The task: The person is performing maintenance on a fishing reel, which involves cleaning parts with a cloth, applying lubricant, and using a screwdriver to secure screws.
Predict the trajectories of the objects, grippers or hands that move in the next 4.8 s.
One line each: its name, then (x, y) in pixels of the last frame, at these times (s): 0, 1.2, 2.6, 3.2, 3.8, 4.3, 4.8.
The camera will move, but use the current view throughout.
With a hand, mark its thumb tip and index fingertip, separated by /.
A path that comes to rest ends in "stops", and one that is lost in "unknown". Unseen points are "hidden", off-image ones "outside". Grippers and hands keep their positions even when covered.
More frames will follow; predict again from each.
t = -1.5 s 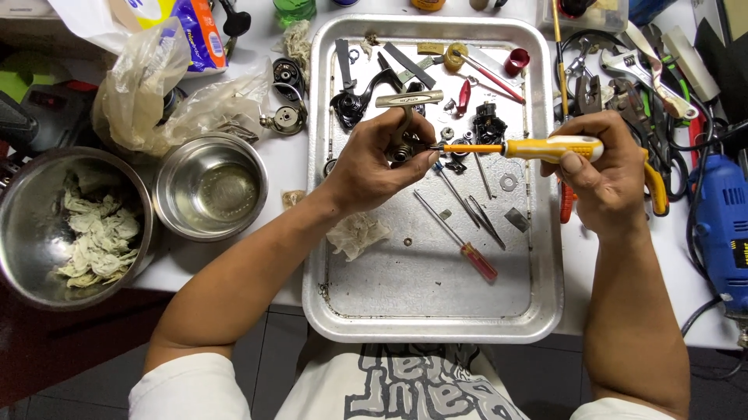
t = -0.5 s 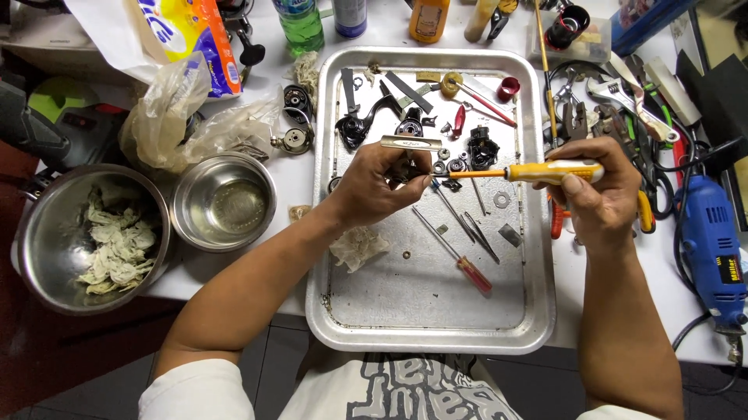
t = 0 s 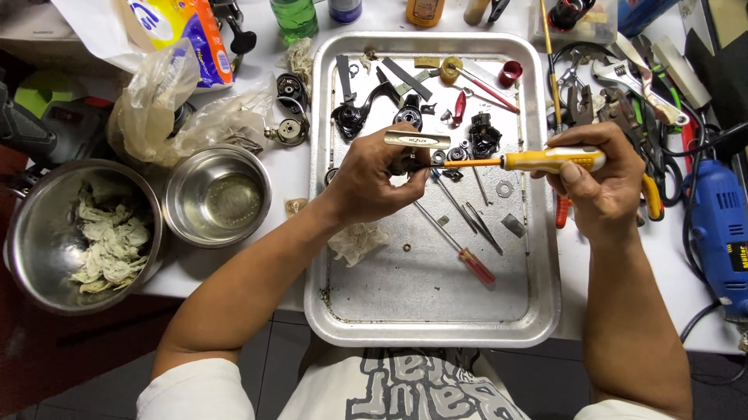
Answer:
left hand: (427, 171)/(423, 173) (424, 179)/(429, 167) (431, 178)/(431, 164) (431, 173)/(431, 166) (430, 174)/(428, 161) (426, 171)/(424, 153) (427, 172)/(430, 129)
right hand: (564, 165)/(561, 143) (559, 173)/(554, 151) (584, 165)/(563, 175) (577, 164)/(576, 148) (581, 158)/(559, 151) (567, 157)/(569, 142) (583, 152)/(561, 191)

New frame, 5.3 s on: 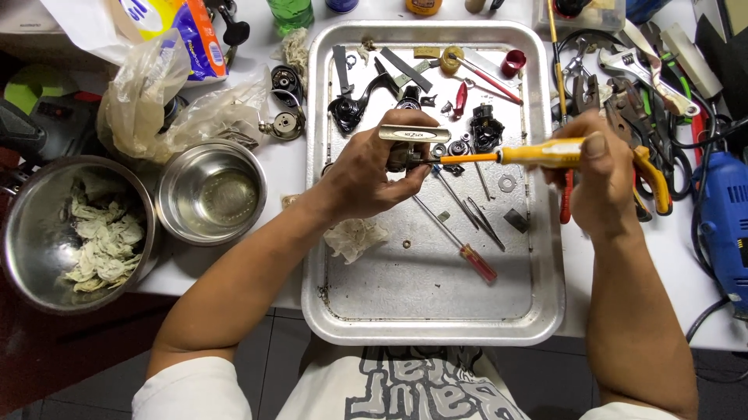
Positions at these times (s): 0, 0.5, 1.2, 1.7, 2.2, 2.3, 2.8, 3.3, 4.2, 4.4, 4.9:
yellow-handled screwdriver: (520, 155) (518, 151) (514, 150) (517, 152) (518, 159) (518, 153) (517, 154) (519, 163) (514, 156) (514, 161) (554, 148)
left hand: (427, 168)/(429, 127) (426, 166)/(425, 127) (425, 167)/(428, 129) (426, 168)/(422, 160) (426, 172)/(422, 157) (426, 172)/(426, 145) (427, 170)/(426, 144) (426, 169)/(426, 140) (424, 168)/(425, 136) (424, 167)/(422, 137) (426, 162)/(420, 126)
right hand: (592, 145)/(555, 155) (574, 149)/(579, 134) (572, 144)/(566, 127) (582, 140)/(573, 137) (584, 143)/(562, 178) (584, 142)/(570, 127) (578, 145)/(578, 132) (577, 150)/(565, 185) (568, 151)/(570, 139) (571, 142)/(560, 178) (622, 131)/(595, 131)

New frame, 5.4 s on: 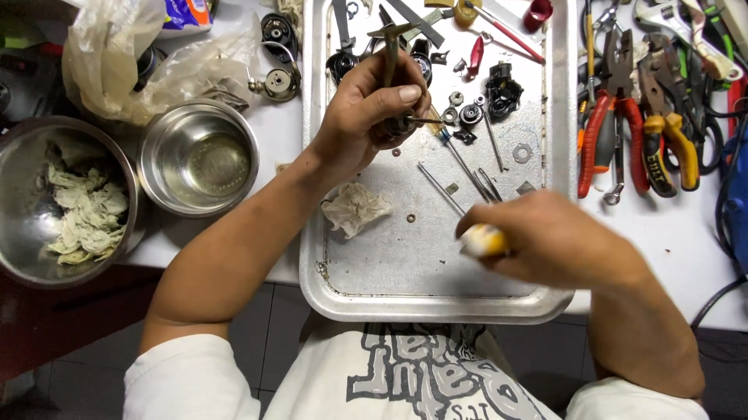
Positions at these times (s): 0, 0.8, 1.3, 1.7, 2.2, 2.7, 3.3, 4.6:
metal fishing reel body: (392, 87) (397, 104) (440, 143) (446, 148) (448, 160) (442, 161) (443, 162) (434, 129)
yellow-handled screwdriver: (484, 241) (458, 239) (519, 188) (513, 189) (516, 191) (517, 191) (515, 190) (537, 157)
left hand: (413, 97)/(417, 85) (412, 120)/(419, 105) (455, 164)/(470, 158) (457, 179)/(463, 170) (460, 185)/(481, 169) (458, 182)/(475, 163) (459, 182)/(474, 167) (452, 165)/(475, 122)
right hand: (481, 268)/(470, 244) (464, 254)/(455, 239) (465, 192)/(469, 190) (458, 193)/(468, 194) (462, 191)/(477, 193) (462, 197)/(478, 194) (462, 199)/(473, 198) (499, 153)/(512, 146)

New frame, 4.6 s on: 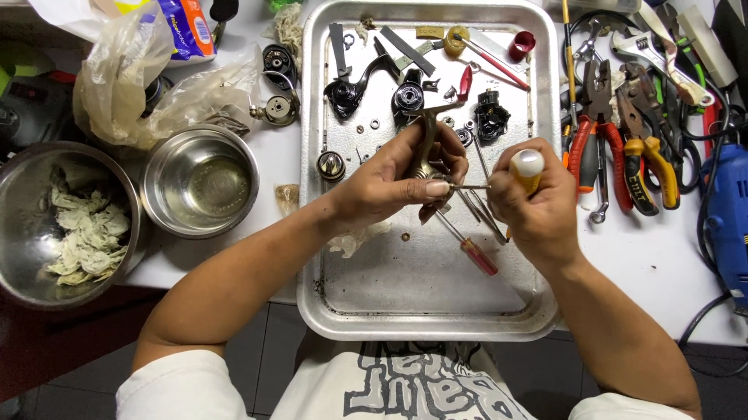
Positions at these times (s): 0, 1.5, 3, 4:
metal fishing reel body: (427, 155) (423, 144) (424, 148) (420, 140)
yellow-handled screwdriver: (524, 181) (563, 163) (558, 169) (545, 163)
left hand: (444, 190)/(464, 149) (439, 178)/(452, 139) (444, 181)/(454, 147) (440, 171)/(448, 138)
right hand: (488, 177)/(500, 170) (648, 151)/(633, 134) (611, 147)/(636, 144) (602, 152)/(616, 157)

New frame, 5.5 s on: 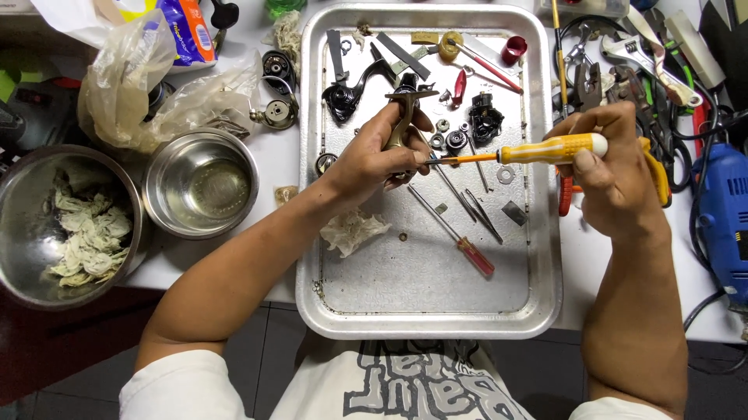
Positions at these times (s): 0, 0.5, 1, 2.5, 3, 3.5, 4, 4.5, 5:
metal fishing reel body: (402, 129) (394, 123) (395, 125) (387, 118) (383, 116) (384, 117) (389, 122) (387, 117) (383, 111)
yellow-handled screwdriver: (517, 154) (509, 159) (507, 162) (493, 159) (491, 154) (491, 157) (493, 161) (490, 156) (486, 156)
left hand: (423, 159)/(428, 129) (411, 150)/(417, 122) (411, 149)/(417, 128) (405, 147)/(408, 125) (401, 146)/(404, 123) (397, 154)/(408, 121) (407, 154)/(408, 134) (392, 152)/(406, 122) (390, 144)/(403, 112)
right hand: (580, 151)/(584, 131) (570, 154)/(567, 181) (573, 154)/(573, 184) (564, 154)/(549, 179) (552, 159)/(555, 137) (561, 162)/(540, 157) (567, 160)/(542, 173) (561, 163)/(535, 143) (547, 157)/(528, 167)

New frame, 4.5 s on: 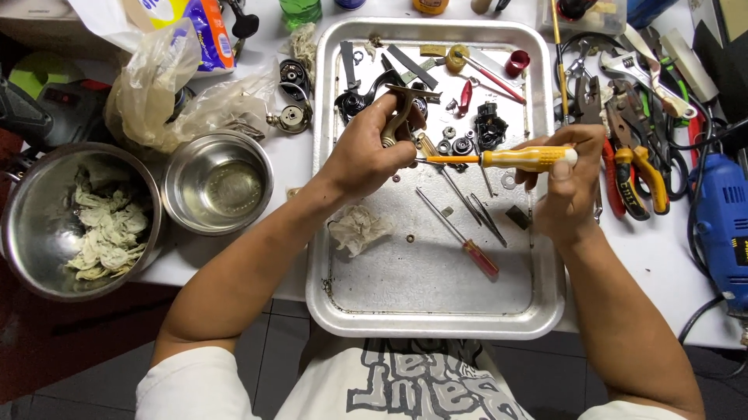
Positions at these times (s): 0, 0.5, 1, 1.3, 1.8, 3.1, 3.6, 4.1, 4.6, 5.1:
metal fishing reel body: (400, 120) (395, 115) (396, 115) (396, 115) (397, 117) (406, 123) (405, 126) (410, 127) (415, 132) (414, 132)
yellow-handled screwdriver: (497, 159) (492, 160) (493, 160) (492, 161) (493, 156) (489, 177) (488, 179) (517, 165) (510, 172) (509, 171)
left hand: (404, 154)/(416, 125) (402, 146)/(414, 117) (404, 149)/(418, 120) (403, 151)/(417, 123) (402, 150)/(416, 125) (417, 154)/(427, 133) (412, 161)/(428, 137) (420, 165)/(439, 118) (423, 171)/(447, 127) (423, 171)/(447, 126)
right hand: (565, 164)/(539, 147) (551, 160)/(532, 171) (562, 162)/(535, 154) (557, 163)/(531, 179) (558, 159)/(546, 141) (488, 194)/(493, 171) (488, 184)/(487, 172) (517, 180)/(523, 155) (506, 189)/(513, 166) (508, 188)/(514, 165)

